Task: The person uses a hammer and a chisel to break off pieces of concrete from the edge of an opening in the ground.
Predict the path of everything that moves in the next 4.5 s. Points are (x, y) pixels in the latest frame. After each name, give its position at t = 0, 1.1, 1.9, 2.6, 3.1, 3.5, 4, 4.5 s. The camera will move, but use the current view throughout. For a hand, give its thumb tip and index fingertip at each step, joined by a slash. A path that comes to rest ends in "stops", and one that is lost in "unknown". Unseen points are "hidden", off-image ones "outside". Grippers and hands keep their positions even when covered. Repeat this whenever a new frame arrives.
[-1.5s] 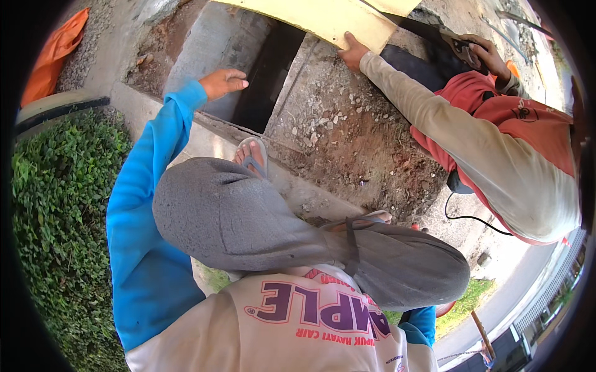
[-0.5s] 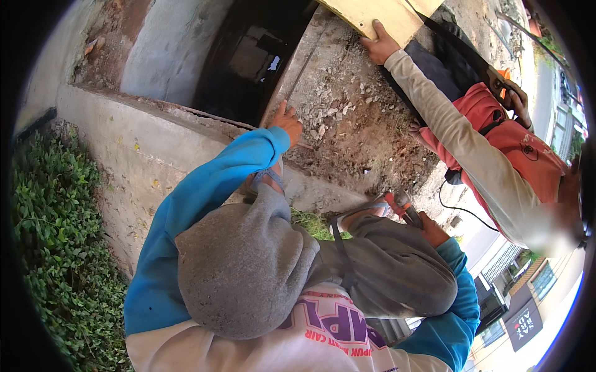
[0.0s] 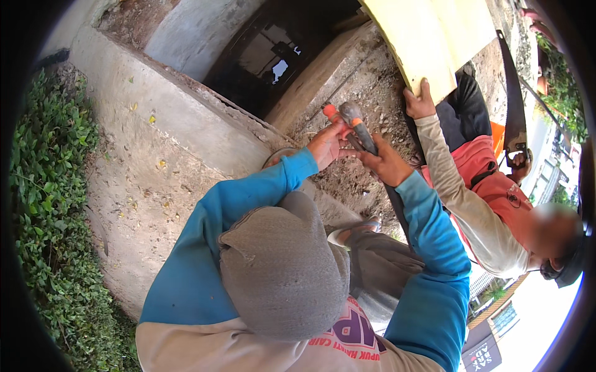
hammer with black and orange handle: (372, 151) (350, 108) (320, 82) (275, 47) (270, 26) (278, 68) (255, 44) (229, 27)
steel chisel with orange-red grip: (339, 125) (277, 81) (273, 88) (276, 83) (270, 90) (280, 88) (281, 82) (281, 82)
left hand: (339, 122)/(352, 129) (284, 74)/(280, 75) (278, 72)/(276, 78) (281, 74)/(281, 79) (279, 79)/(279, 83) stops
right hand: (360, 155)/(363, 146) (341, 113)/(350, 114) (314, 91)/(318, 86) (208, 24)/(227, 20) (188, 10)/(203, 9) (249, 68)/(266, 63) (232, 50)/(248, 49) (156, 7)/(173, 1)

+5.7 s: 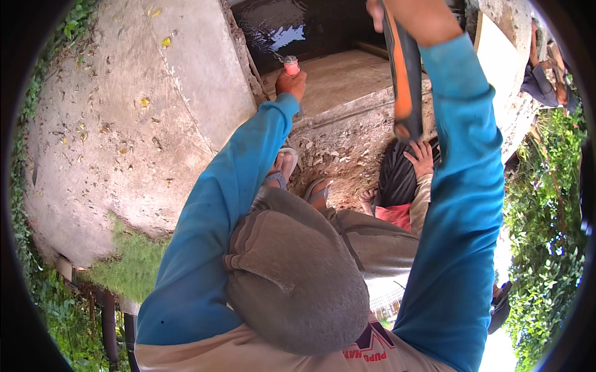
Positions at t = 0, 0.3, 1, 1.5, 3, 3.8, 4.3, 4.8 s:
hammer with black and orange handle: (401, 65) (351, 83) (351, 72) (360, 66) (351, 75) (360, 56) (371, 69) (330, 86)
steel chisel with orange-red grip: (292, 74) (291, 74) (296, 74) (295, 76) (300, 76) (298, 74) (296, 76) (305, 80)
right hand: outside (323, 70)/(331, 77) (338, 67)/(346, 70) (333, 35)/(341, 36) (324, 55)/(335, 64) outside outside/(329, 10) (303, 73)/(315, 90)

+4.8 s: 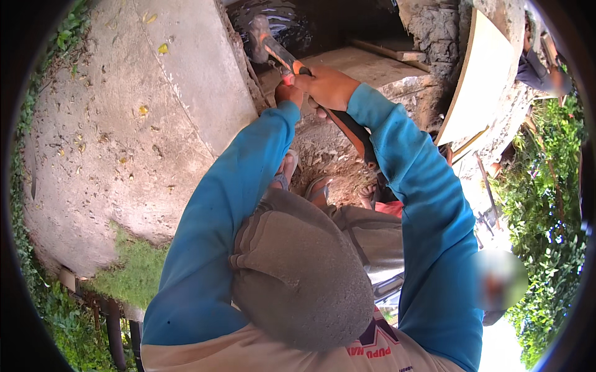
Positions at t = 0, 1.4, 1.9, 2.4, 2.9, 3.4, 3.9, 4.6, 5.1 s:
hammer with black and orange handle: (315, 88) (372, 129) (355, 148) (361, 159) (349, 154) stops
steel chisel with orange-red grip: (289, 83) (290, 88) (289, 100) (284, 93) (281, 94) (285, 91) (283, 92) (272, 92) (277, 91)
left hand: (291, 84)/(292, 86) (302, 86)/(299, 91) (301, 92)/(296, 98) (299, 86)/(294, 89) (300, 89)/(291, 94) (297, 88)/(289, 95) (296, 87)/(288, 92) (287, 82)/(280, 88) (291, 86)/(284, 92)
right hand: (286, 79)/(300, 94) (364, 134)/(364, 142) (347, 160)/(350, 166) (348, 174)/(357, 175) (302, 140)/(312, 128) (323, 161)/(330, 151) (293, 134)/(303, 119) (286, 130)/(297, 122) (289, 133)/(296, 129)

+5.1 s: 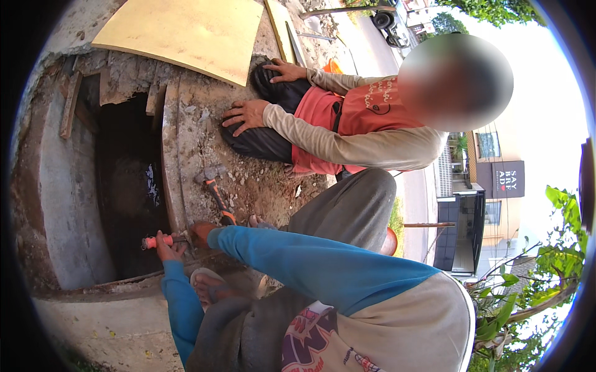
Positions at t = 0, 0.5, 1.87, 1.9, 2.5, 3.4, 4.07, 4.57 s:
hammer with black and orange handle: (218, 198) (218, 198) (218, 198) (218, 198) (234, 207) (180, 217) (135, 205) (146, 178)
steel chisel with orange-red grip: (162, 242) (163, 239) (152, 245) (153, 244) (150, 248) (148, 230) (152, 221) (149, 228)
left hand: (158, 231)/(165, 234) (161, 231)/(165, 233) (148, 234)/(149, 234) (149, 235)/(150, 235) (144, 237)/(149, 237) (142, 219)/(147, 219) (150, 211)/(153, 214) (148, 217)/(152, 219)
right hand: (199, 242)/(199, 233) (195, 240)/(192, 227) (228, 240)/(222, 234) (230, 239)/(225, 233) (232, 216)/(242, 204) (193, 219)/(194, 207) (131, 219)/(134, 205) (143, 196)/(150, 187)

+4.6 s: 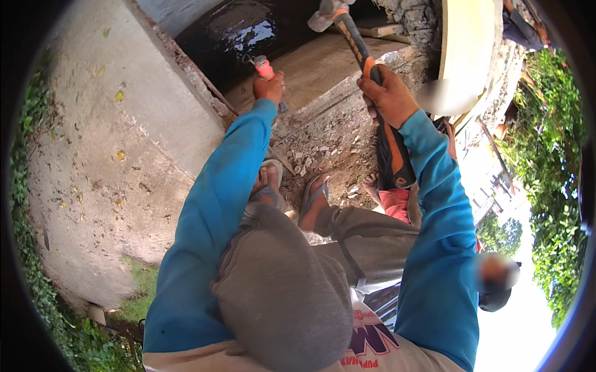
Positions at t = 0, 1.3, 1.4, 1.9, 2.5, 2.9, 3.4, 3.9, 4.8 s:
hammer with black and orange handle: (372, 79) (330, 158) (330, 155) (341, 94) (318, 60) (348, 42) (314, 44) (291, 73) (315, 51)
steel chisel with orange-red grip: (268, 78) (251, 72) (247, 72) (266, 81) (270, 78) (268, 80) (271, 78) (271, 80) (267, 82)
left hand: (282, 72)/(280, 77) (261, 64)/(257, 65) (261, 64)/(257, 66) (277, 70)/(276, 75) (282, 70)/(280, 76) (280, 71)/(278, 78) (283, 70)/(281, 75) (282, 66)/(278, 69) (277, 74)/(277, 79)
right hand: (360, 84)/(364, 85) (309, 168)/(311, 163) (313, 162)/(316, 156) (326, 99)/(335, 102) (291, 60)/(304, 57) outside (286, 39)/(297, 41) (289, 85)/(303, 82) (272, 34)/(288, 41)

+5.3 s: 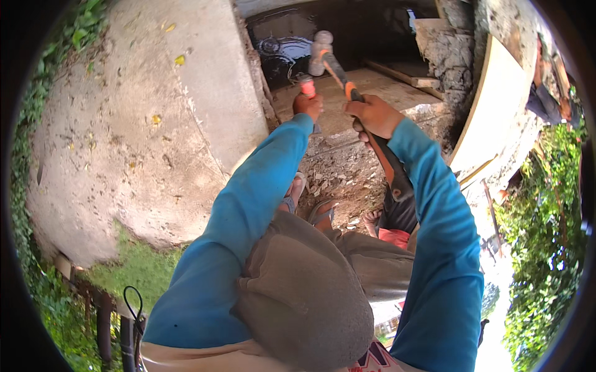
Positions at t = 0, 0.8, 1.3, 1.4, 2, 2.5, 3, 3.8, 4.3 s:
hammer with black and orange handle: (359, 104) (372, 84) (363, 75) (349, 98) (357, 71) (431, 46) (357, 83) (390, 68) (343, 97)
steel chisel with orange-red grip: (309, 96) (313, 95) (311, 97) (296, 95) (304, 97) (311, 96) (319, 97) (306, 97) (311, 96)
left hand: (318, 88)/(315, 91) (325, 95)/(321, 97) (319, 96)/(316, 97) (309, 95)/(307, 96) (316, 96)/(313, 98) (322, 97)/(319, 98) (330, 101)/(328, 103) (317, 98)/(314, 99) (321, 99)/(318, 99)
right hand: (346, 101)/(353, 108) (355, 83)/(360, 89) (345, 69)/(354, 84) (343, 110)/(352, 114) (332, 40)/(339, 46) outside (338, 76)/(350, 93) (355, 34)/(364, 49) (331, 110)/(347, 114)

